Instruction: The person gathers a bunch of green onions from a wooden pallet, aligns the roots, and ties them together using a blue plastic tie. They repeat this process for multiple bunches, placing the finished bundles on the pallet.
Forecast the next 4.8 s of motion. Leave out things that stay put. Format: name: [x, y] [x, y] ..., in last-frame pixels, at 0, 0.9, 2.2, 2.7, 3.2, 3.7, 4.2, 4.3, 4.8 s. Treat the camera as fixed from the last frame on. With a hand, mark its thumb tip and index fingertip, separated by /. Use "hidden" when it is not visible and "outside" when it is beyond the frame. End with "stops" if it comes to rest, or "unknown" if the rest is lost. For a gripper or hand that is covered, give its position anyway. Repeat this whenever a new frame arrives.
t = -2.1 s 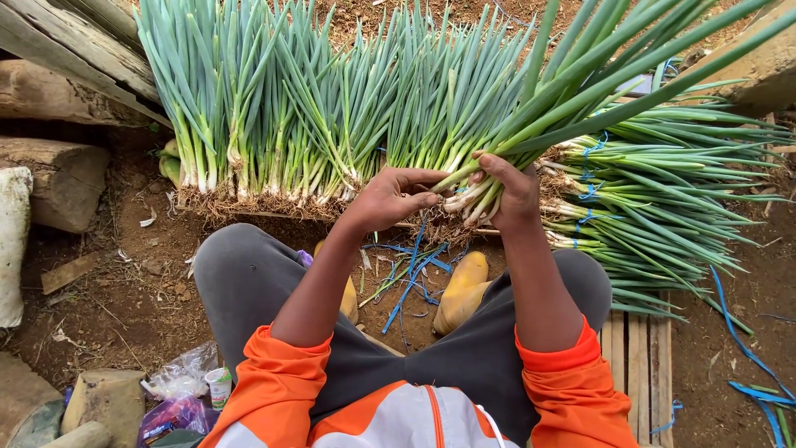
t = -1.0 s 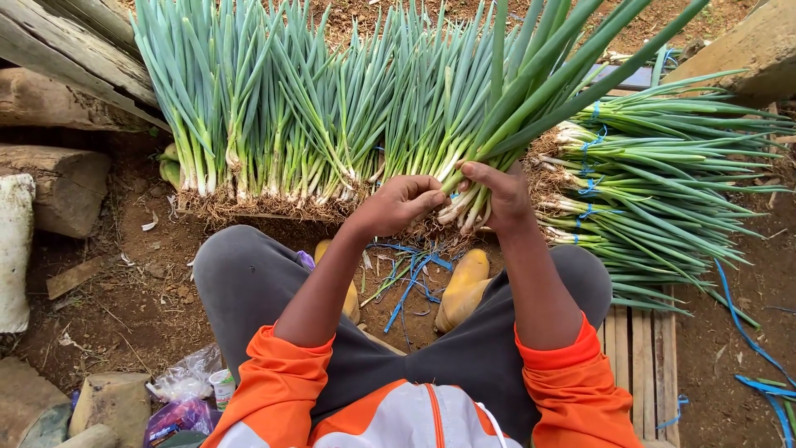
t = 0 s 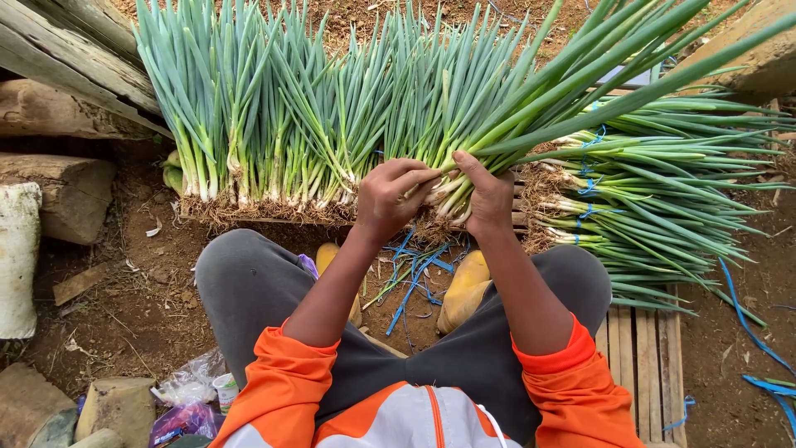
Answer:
bunch of green onions: [547, 106] [590, 111] [560, 103] [555, 105] [554, 104] [571, 102] [631, 109] [636, 110] [559, 102]
left hand: [433, 177]/[435, 175] [422, 172]/[423, 174] [425, 202]/[421, 187] [424, 194]/[425, 193] [420, 191]/[421, 195] [400, 184]/[407, 186] [383, 194]/[391, 197] [372, 197]/[370, 196] [416, 186]/[413, 164]
right hand: [461, 153]/[466, 159] [518, 133]/[511, 138] [486, 167]/[480, 160] [477, 171]/[478, 160] [477, 173]/[479, 161] [496, 152]/[490, 149] [557, 122]/[548, 124] [559, 121]/[549, 123] [470, 150]/[469, 149]

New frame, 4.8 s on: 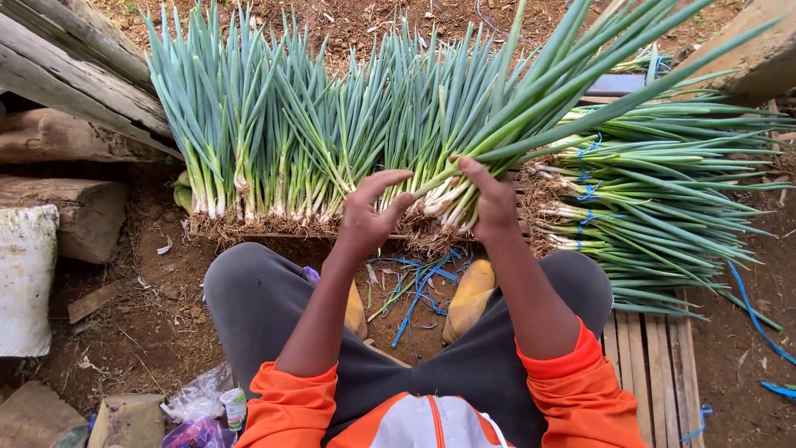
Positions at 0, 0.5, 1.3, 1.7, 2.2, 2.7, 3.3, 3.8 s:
bunch of green onions: [547, 109] [512, 113] [493, 112] [507, 114] [566, 118] [605, 120] [554, 116] [511, 121]
left hand: [412, 195]/[409, 174] [414, 202]/[416, 190] [419, 197]/[418, 192] [415, 196]/[415, 197] [399, 205]/[398, 209] [358, 243]/[359, 243] [404, 206]/[411, 194] [412, 205]/[423, 204]
right hand: [464, 158]/[463, 158] [443, 163]/[444, 158] [438, 174]/[438, 169] [450, 169]/[451, 161] [520, 143]/[511, 142] [550, 144]/[542, 139] [482, 172]/[476, 161] [454, 180]/[451, 178]

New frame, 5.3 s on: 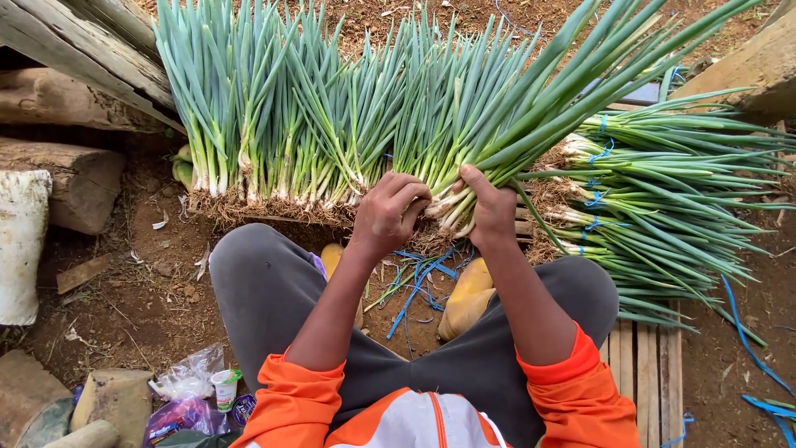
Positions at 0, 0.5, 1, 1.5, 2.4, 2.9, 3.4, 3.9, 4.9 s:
bunch of green onions: [537, 122] [559, 125] [592, 119] [632, 111] [511, 122] [490, 116] [487, 112] [477, 108] [372, 108]
blue plastic tie: [459, 205] [459, 205] [459, 205] [459, 205] [459, 205] [459, 205] [459, 205] [459, 205] [491, 164]
left hand: [428, 197]/[427, 196] [411, 189]/[411, 189] [403, 213]/[402, 211] [226, 200]/[224, 201] [451, 230]/[450, 220] [469, 196]/[477, 192] [473, 182]/[475, 184] [471, 186]/[476, 184] [418, 145]/[403, 157]
right hand: [465, 162]/[467, 179] [500, 154]/[499, 164] [536, 140]/[542, 150] [563, 145]/[560, 141] [468, 182]/[466, 190] [469, 173]/[492, 202] [484, 154]/[502, 150] [482, 160]/[496, 137] [492, 178]/[481, 173]

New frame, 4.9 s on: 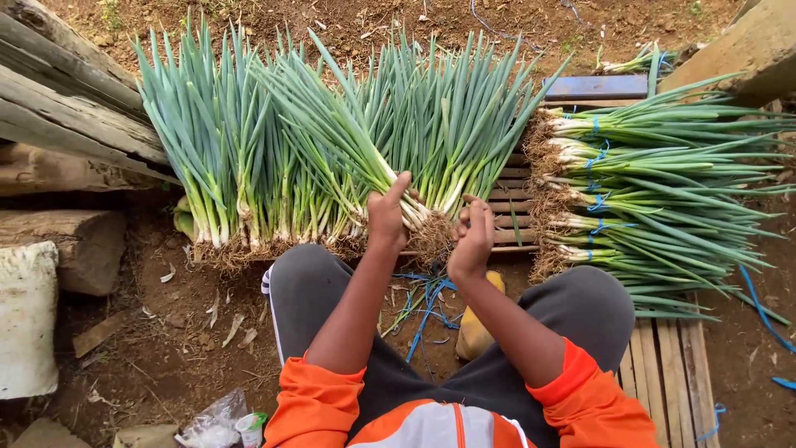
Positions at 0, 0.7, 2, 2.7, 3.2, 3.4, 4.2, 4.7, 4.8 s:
bunch of green onions: [352, 143] [385, 155] [411, 166] [427, 166] [428, 161] [423, 162] [423, 156] [420, 152] [418, 145]
blue plastic tie: [466, 205] [465, 218] [431, 205] [412, 224] [401, 223] [398, 222] [388, 218] stops
left hand: [401, 174]/[388, 186] [421, 193]/[426, 199] [434, 210]/[408, 219] [433, 210]/[421, 232] [409, 204]/[424, 229] [417, 199]/[431, 225] [403, 197]/[424, 224] [404, 194]/[414, 219] [403, 193]/[410, 216]
right hand: [477, 201]/[465, 196] [460, 220]/[454, 207] [444, 209]/[436, 203] [423, 218]/[419, 222] [427, 225]/[414, 217] [423, 223]/[420, 207] [418, 224]/[417, 220] stops

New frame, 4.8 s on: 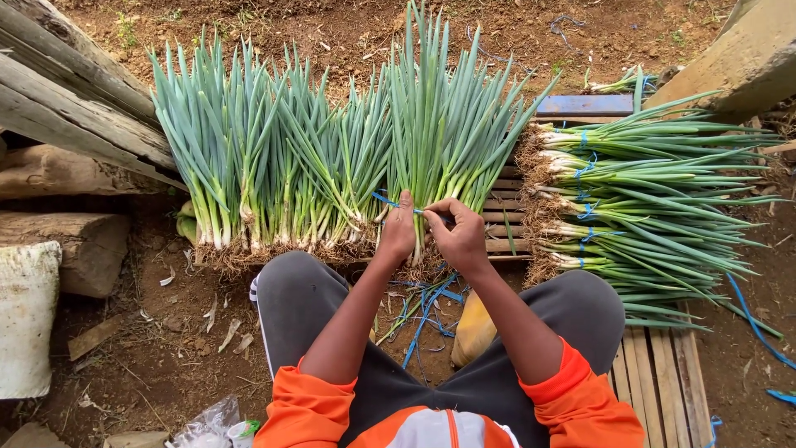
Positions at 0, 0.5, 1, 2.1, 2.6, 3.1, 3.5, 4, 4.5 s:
bunch of green onions: [423, 143] [422, 139] [424, 135] [482, 156] [540, 188] [524, 196] [514, 196] [512, 193] [437, 161]
blue plastic tie: [398, 204] [400, 204] [403, 208] [413, 211] [416, 224] [450, 192] [438, 191] [444, 187] [395, 214]
left hand: [409, 187]/[415, 212] [419, 180]/[429, 209] [401, 182]/[435, 200] [437, 217]/[434, 228] [446, 255]/[435, 263] [446, 246]/[442, 258] [447, 243]/[458, 243] [446, 240]/[447, 230] [403, 210]/[412, 210]
right hand: [427, 214]/[426, 214] [428, 213]/[425, 213] [436, 211]/[435, 211] [457, 204]/[449, 200] [434, 226]/[433, 212] [442, 211]/[441, 211] [444, 205]/[444, 209] [446, 199]/[448, 201] [405, 219]/[403, 219]

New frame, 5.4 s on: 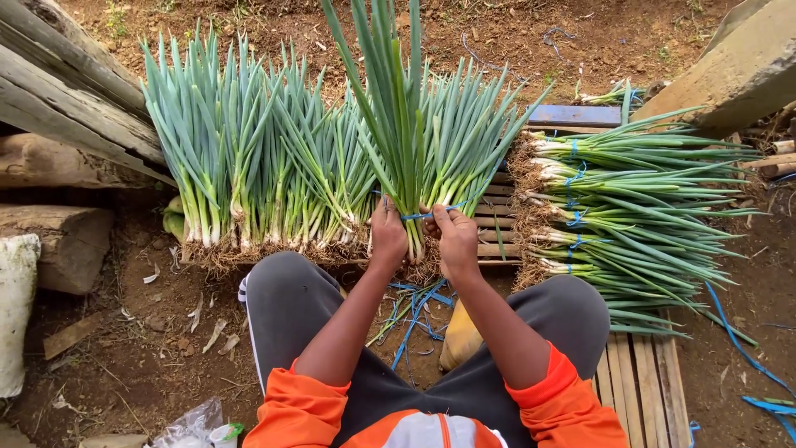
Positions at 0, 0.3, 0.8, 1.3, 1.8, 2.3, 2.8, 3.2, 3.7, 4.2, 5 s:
bunch of green onions: [396, 134] [419, 140] [442, 147] [433, 153] [425, 152] [421, 152] [412, 149] [416, 151] [423, 166] [423, 167] [415, 166]
blue plastic tie: [420, 217] [422, 225] [421, 231] [423, 233] [423, 236] [425, 235] [421, 233] [421, 232] [419, 223] [420, 222] [411, 220]
left hand: [390, 204]/[394, 194] [401, 208]/[408, 196] [413, 205]/[424, 213] [405, 224]/[414, 221] [402, 223]/[413, 215] [414, 214]/[424, 214] [400, 230]/[408, 224] [399, 223]/[406, 219] [405, 214]/[405, 229] [412, 211]/[409, 230] [428, 210]/[412, 232]
right hand: [436, 203]/[426, 219] [438, 205]/[433, 224] [432, 216]/[425, 216] [438, 222]/[429, 223] [477, 246]/[468, 249] [433, 220]/[423, 225] [427, 218]/[417, 225] [426, 219]/[417, 227] [437, 203]/[435, 223] [424, 229]/[419, 216] [419, 226]/[416, 225]

